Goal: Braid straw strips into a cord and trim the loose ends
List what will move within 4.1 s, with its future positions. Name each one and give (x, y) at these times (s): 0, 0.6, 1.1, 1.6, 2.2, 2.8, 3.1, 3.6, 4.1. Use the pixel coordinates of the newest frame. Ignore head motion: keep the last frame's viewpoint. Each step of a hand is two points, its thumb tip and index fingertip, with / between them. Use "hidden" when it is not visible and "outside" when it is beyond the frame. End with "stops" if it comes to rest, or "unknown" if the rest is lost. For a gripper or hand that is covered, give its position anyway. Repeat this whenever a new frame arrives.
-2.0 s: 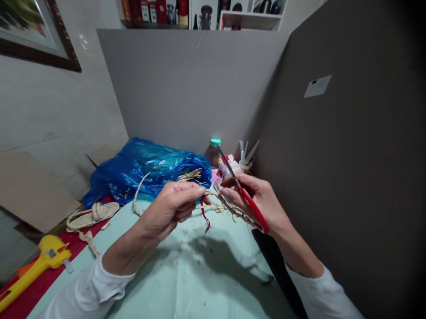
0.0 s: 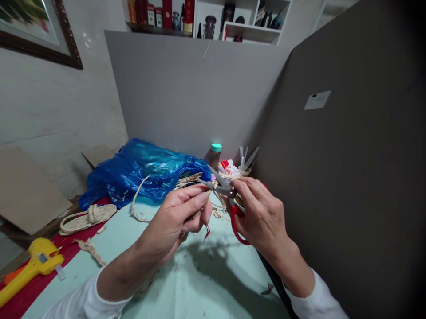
red-handled scissors: (235, 198) (236, 198) (255, 196) (245, 198) (245, 206) (226, 219) (229, 219) (233, 218) (236, 220)
long braided straw cord: (209, 193) (214, 190) (222, 195) (221, 192) (210, 187) (211, 195) (214, 198) (220, 205) (226, 201)
left hand: (213, 192)/(213, 210) (215, 195)/(223, 198) (215, 199)/(224, 203) (216, 196)/(218, 205) (206, 191)/(206, 192) (209, 203)/(215, 193) (212, 209)/(218, 197) (220, 210)/(225, 204) (224, 212)/(226, 208)
right hand: (237, 199)/(228, 185) (237, 195)/(232, 193) (237, 193)/(237, 178) (229, 202)/(234, 185) (230, 205)/(239, 188) (222, 228)/(225, 206) (227, 226)/(226, 204) (230, 227)/(231, 202) (240, 220)/(230, 207)

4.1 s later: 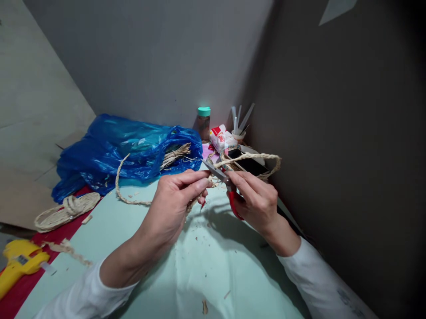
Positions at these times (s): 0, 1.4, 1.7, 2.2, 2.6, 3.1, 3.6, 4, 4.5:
red-handled scissors: (230, 188) (227, 187) (228, 187) (232, 190) (234, 192) (244, 182) (243, 180) (251, 180) (251, 181)
long braided straw cord: (216, 168) (209, 164) (210, 165) (215, 166) (214, 168) (218, 166) (223, 185) (229, 184) (227, 182)
left hand: (215, 182)/(217, 177) (208, 177)/(207, 163) (210, 175)/(203, 152) (218, 179)/(202, 151) (216, 181)/(199, 148) (213, 174)/(213, 167) (228, 196)/(226, 197) (230, 194)/(228, 199) (225, 185)/(226, 191)
right hand: (235, 188)/(222, 175) (233, 195)/(223, 176) (234, 194)/(224, 174) (238, 186)/(227, 175) (238, 188)/(227, 175) (233, 177)/(229, 177) (233, 173)/(231, 187) (237, 176)/(232, 179) (236, 176)/(231, 181)

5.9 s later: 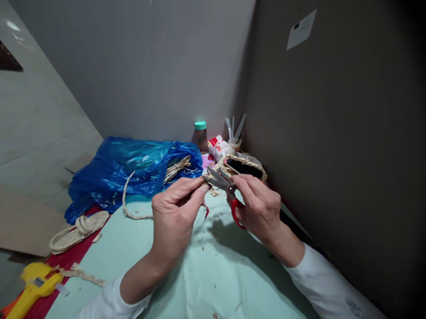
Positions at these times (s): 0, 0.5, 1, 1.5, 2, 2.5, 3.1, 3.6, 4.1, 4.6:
red-handled scissors: (232, 192) (232, 196) (234, 196) (231, 198) (252, 187) (235, 200) (227, 210) (239, 196) (254, 189) (258, 184)
long braided straw cord: (212, 175) (212, 176) (218, 182) (218, 179) (223, 190) (210, 203) (203, 209) (213, 208) (223, 214) (215, 200)
left hand: (209, 186)/(215, 181) (209, 188)/(215, 185) (214, 193)/(224, 192) (210, 186)/(212, 180) (221, 194)/(220, 201) (209, 211)/(212, 218) (196, 215)/(202, 219) (205, 223)/(208, 230) (216, 234)/(215, 244) (195, 209)/(200, 206)
right hand: (239, 192)/(230, 179) (235, 190)/(227, 187) (235, 191)/(228, 184) (232, 191)/(227, 191) (237, 178)/(231, 184) (219, 196)/(219, 206) (210, 212)/(212, 220) (229, 187)/(224, 190) (238, 186)/(235, 182) (242, 183)/(240, 173)

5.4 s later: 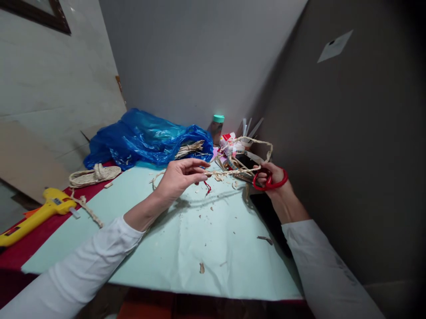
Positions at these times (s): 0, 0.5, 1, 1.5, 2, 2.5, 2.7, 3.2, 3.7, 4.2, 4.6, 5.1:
red-handled scissors: (266, 173) (252, 178) (235, 184) (216, 190) (220, 192) (221, 192) (216, 194) (219, 192) (220, 191) (225, 186) (226, 187) (218, 194)
long braided straw cord: (230, 172) (228, 179) (201, 165) (196, 176) (193, 174) (193, 173) (193, 174) (196, 173) (196, 172) (200, 172) stops
left hand: (210, 177)/(209, 167) (205, 187)/(204, 189) (196, 169)/(190, 170) (199, 181)/(195, 178) (198, 174)/(197, 174) (198, 175)/(196, 175) (199, 175)/(196, 175) (198, 179)/(195, 175) (198, 174)/(196, 175) (195, 173)/(198, 177) (196, 173)/(198, 176) (197, 178)/(200, 183)

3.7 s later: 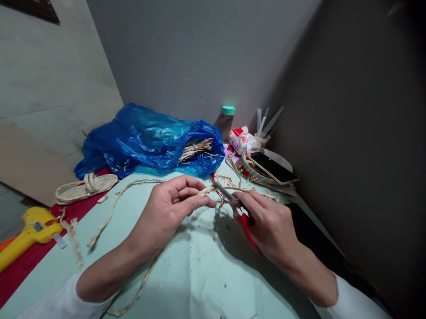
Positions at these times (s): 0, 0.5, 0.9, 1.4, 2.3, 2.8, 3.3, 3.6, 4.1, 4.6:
red-handled scissors: (240, 209) (247, 204) (248, 205) (237, 214) (256, 207) (282, 194) (278, 191) (257, 200) (239, 215) (256, 208)
long braided straw cord: (209, 190) (214, 190) (213, 190) (215, 192) (222, 203) (233, 195) (227, 192) (219, 191) (211, 198) (222, 196)
left hand: (212, 194)/(208, 193) (209, 193)/(211, 198) (208, 192)/(211, 194) (210, 197)/(215, 205) (216, 204)/(220, 203) (211, 200)/(215, 206) (206, 196)/(211, 199) (208, 194)/(211, 196) (209, 202)/(212, 197) (213, 204)/(215, 201)
right hand: (241, 204)/(234, 202) (241, 204)/(236, 202) (239, 207)/(235, 195) (242, 213)/(229, 195) (232, 207)/(227, 201) (256, 194)/(255, 188) (252, 189)/(253, 188) (243, 203)/(244, 194) (242, 210)/(233, 199) (243, 201)/(241, 207)

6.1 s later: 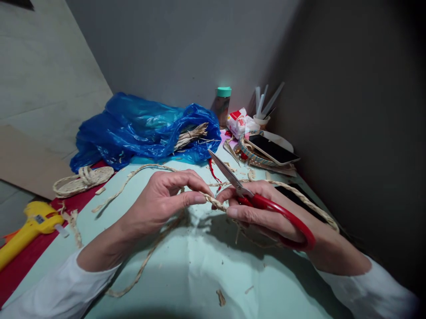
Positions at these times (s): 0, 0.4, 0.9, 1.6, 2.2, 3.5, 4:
red-handled scissors: (256, 199) (251, 199) (248, 197) (259, 193) (255, 185) (232, 214) (234, 216)
long braided straw cord: (215, 202) (214, 199) (217, 201) (215, 191) (216, 187) (199, 194) (202, 194)
left hand: (210, 196)/(211, 199) (200, 192)/(209, 193) (204, 196)/(220, 198) (196, 181)/(209, 182) (206, 191)/(210, 191) (202, 197)/(206, 201) (204, 197)/(208, 199)
right hand: (227, 210)/(219, 208) (225, 205)/(220, 207) (221, 202)/(222, 208) (231, 205)/(234, 208) (229, 183)/(232, 192) (211, 233)/(229, 213) (214, 222)/(233, 218)

